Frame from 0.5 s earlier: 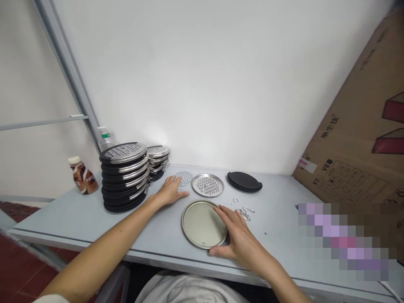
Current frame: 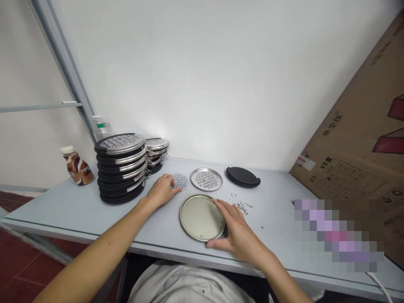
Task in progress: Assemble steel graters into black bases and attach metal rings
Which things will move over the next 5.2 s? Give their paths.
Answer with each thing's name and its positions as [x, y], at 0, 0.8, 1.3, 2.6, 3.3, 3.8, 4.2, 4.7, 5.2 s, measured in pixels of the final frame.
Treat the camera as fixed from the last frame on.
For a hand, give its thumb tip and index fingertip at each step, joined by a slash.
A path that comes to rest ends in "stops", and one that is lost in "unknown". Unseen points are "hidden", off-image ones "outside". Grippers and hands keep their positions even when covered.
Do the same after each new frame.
flat perforated steel grater disc: [179, 181] [198, 208] [205, 217] [201, 217] stops
left hand: [181, 188]/[175, 187] [197, 221]/[193, 214] [201, 233]/[198, 223] [189, 209]/[190, 204] [185, 208]/[188, 206] [184, 208]/[190, 205] [181, 207]/[188, 205] stops
right hand: [208, 247]/[213, 200] [208, 246]/[218, 195] [208, 246]/[217, 195] [208, 246]/[214, 203] [208, 232]/[213, 207] stops

